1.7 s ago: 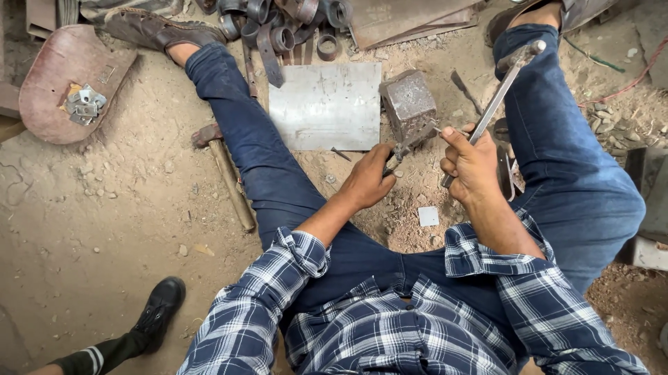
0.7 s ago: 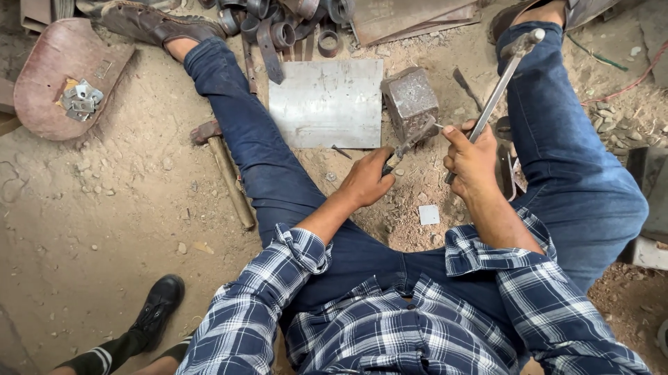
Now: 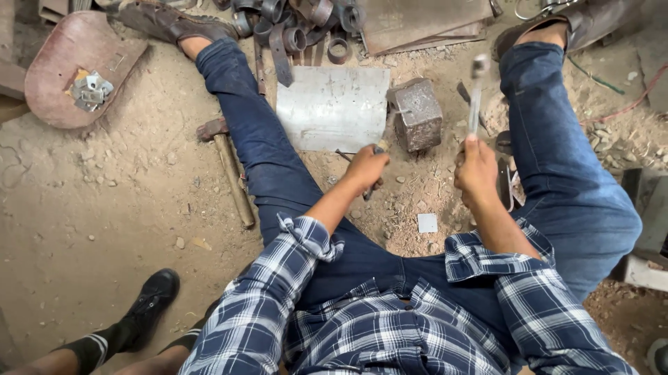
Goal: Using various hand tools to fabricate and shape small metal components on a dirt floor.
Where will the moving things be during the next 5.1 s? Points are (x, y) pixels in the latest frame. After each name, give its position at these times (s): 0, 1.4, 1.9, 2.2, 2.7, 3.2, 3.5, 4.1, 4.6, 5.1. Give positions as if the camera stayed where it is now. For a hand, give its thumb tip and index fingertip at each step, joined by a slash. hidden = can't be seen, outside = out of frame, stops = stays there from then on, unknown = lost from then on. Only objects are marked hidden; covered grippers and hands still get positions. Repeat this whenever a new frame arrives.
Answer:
ball-peen hammer with metal handle: (475, 109) (453, 102) (427, 121) (444, 99) (425, 121) (430, 120) (424, 126) (427, 112) (436, 113) (425, 122)
small silver nail: (399, 111) (390, 107) (390, 107) (392, 105) (391, 108) (389, 109) (390, 106) (389, 109) (386, 106) (386, 104)
left hand: (385, 158)/(386, 159) (382, 148)/(371, 148) stops
right hand: (467, 136)/(460, 148) (448, 136)/(447, 156) (441, 145)/(443, 162) (442, 137)/(444, 154) (439, 147)/(442, 164) (439, 145)/(444, 157) (441, 146)/(447, 161) (433, 143)/(443, 152) (443, 142)/(451, 155) (440, 142)/(448, 155)

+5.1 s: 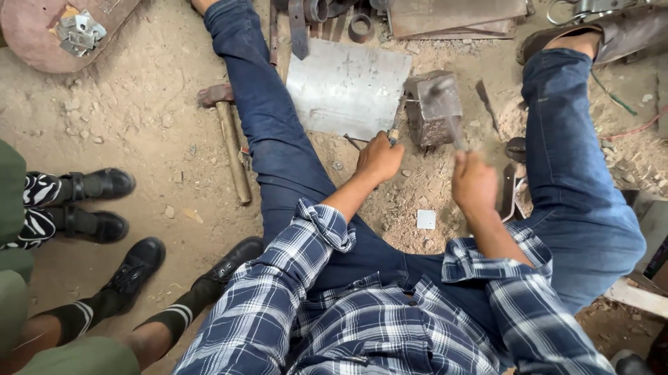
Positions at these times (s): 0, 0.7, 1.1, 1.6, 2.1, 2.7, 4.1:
ball-peen hammer with metal handle: (451, 125) (452, 122) (459, 119) (450, 128) (445, 132) (470, 118) (453, 119)
pliers with dark grips: (394, 134) (394, 135) (397, 133) (429, 150) (423, 146) (400, 139) (393, 140)
small silver nail: (411, 100) (414, 101) (427, 90) hidden hidden (418, 104) (410, 105)
left hand: (398, 147)/(384, 143) (400, 145)/(386, 141) (396, 146)/(399, 143) (414, 165)/(441, 155) (409, 163)/(435, 155) (407, 146)/(394, 144) (400, 150)/(389, 148)
right hand: (463, 147)/(468, 161) (458, 148)/(463, 160) (463, 151)/(470, 155) (452, 155)/(461, 147) (442, 162)/(452, 150) (474, 155)/(466, 179) (456, 154)/(460, 167)

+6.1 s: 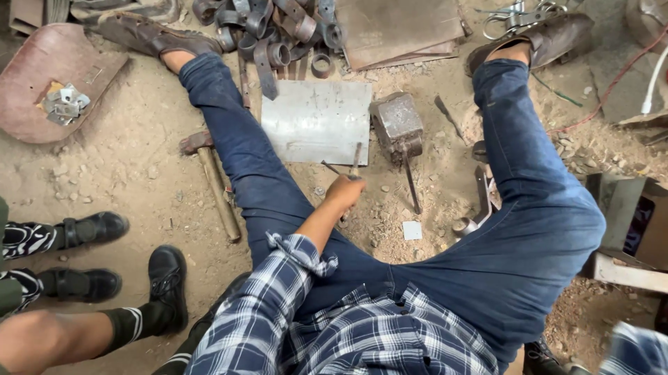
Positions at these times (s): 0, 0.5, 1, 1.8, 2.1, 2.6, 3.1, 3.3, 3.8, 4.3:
pliers with dark grips: (354, 173) (354, 178) (331, 187) stops
small silver nail: hidden hidden hidden hidden hidden hidden (385, 158) (387, 161) (389, 163) (449, 139)
left hand: (364, 187)/(362, 193) (362, 193)/(344, 181) (189, 179)/(232, 145) outside (252, 191)/(285, 200) (341, 124)/(373, 118) (341, 130)/(366, 121) (382, 154)/(386, 145) (384, 164)/(385, 160) (340, 154)/(341, 153)

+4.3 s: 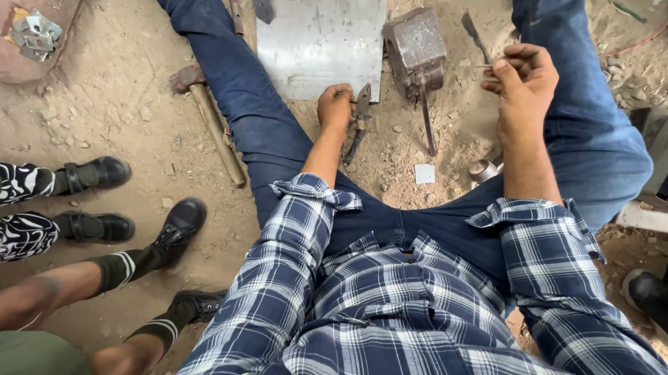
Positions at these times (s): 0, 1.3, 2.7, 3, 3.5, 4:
pliers with dark grips: (360, 121) (367, 105) (418, 129) (421, 128) stops
small silver nail: (483, 67) hidden (440, 87) (446, 85) stops
left hand: (350, 89)/(352, 88) (362, 127)/(354, 134) (396, 150)/(393, 143) (395, 150)/(391, 143) (396, 149)/(391, 148) (396, 146)/(391, 150)
right hand: (501, 62)/(509, 52) (448, 105)/(450, 112) (447, 89)/(441, 82) stops

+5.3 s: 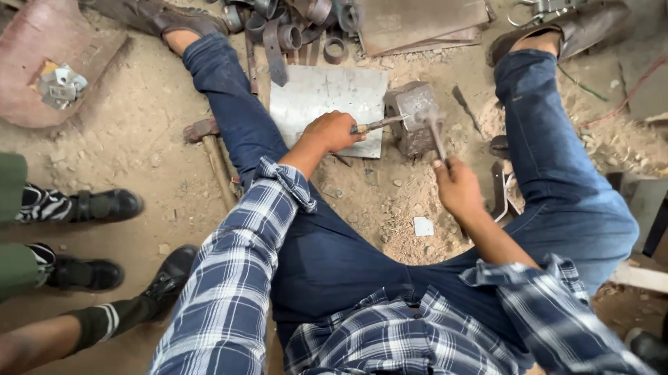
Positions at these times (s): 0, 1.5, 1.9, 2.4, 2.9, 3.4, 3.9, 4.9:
ball-peen hammer with metal handle: (437, 140) (506, 114) (562, 59) (446, 109) (449, 107) (443, 115) (445, 115) (458, 109)
pliers with dark grips: (364, 128) (362, 132) (350, 147) (376, 162) (379, 176) (377, 180) (375, 183) (364, 138)
small silver nail: (406, 117) (401, 120) (408, 128) (418, 140) (428, 143) (429, 149) (428, 150) (396, 115)
left hand: (365, 138)/(353, 134) (360, 144)/(348, 139) (347, 159)/(335, 155) (381, 171)/(369, 171) (384, 189)/(373, 189) (382, 195)/(371, 199) (382, 195)/(372, 201) (372, 144)/(352, 164)
right hand: (436, 164)/(437, 170) (451, 149)/(449, 159) (548, 94)/(523, 110) (418, 144)/(426, 138) (432, 133)/(434, 140) (431, 142)/(431, 147) (430, 144)/(429, 148) (457, 136)/(453, 146)

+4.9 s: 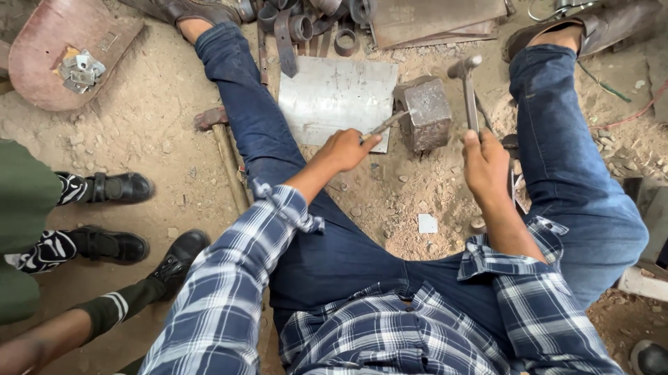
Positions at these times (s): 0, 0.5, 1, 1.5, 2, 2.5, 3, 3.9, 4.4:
ball-peen hammer with metal handle: (471, 108) (446, 114) (434, 127) (434, 132) (595, 138) (564, 111) (604, 111) (597, 69) (551, 71)
pliers with dark grips: (374, 133) (378, 131) (369, 129) (368, 125) (369, 124) (372, 123) (370, 119) stops
left hand: (381, 140)/(360, 159) (385, 136)/(363, 148) (378, 133)/(356, 139) (377, 133)/(356, 132) (377, 131)/(355, 128) (376, 130)/(354, 126) (375, 127)/(354, 121) stops
right hand: (468, 135)/(464, 145) (454, 135)/(449, 153) (441, 144)/(443, 161) (441, 148)/(443, 165) (533, 152)/(514, 150) (523, 125)/(532, 124) (552, 131)/(568, 127) (537, 108)/(525, 126) (534, 110)/(522, 127)

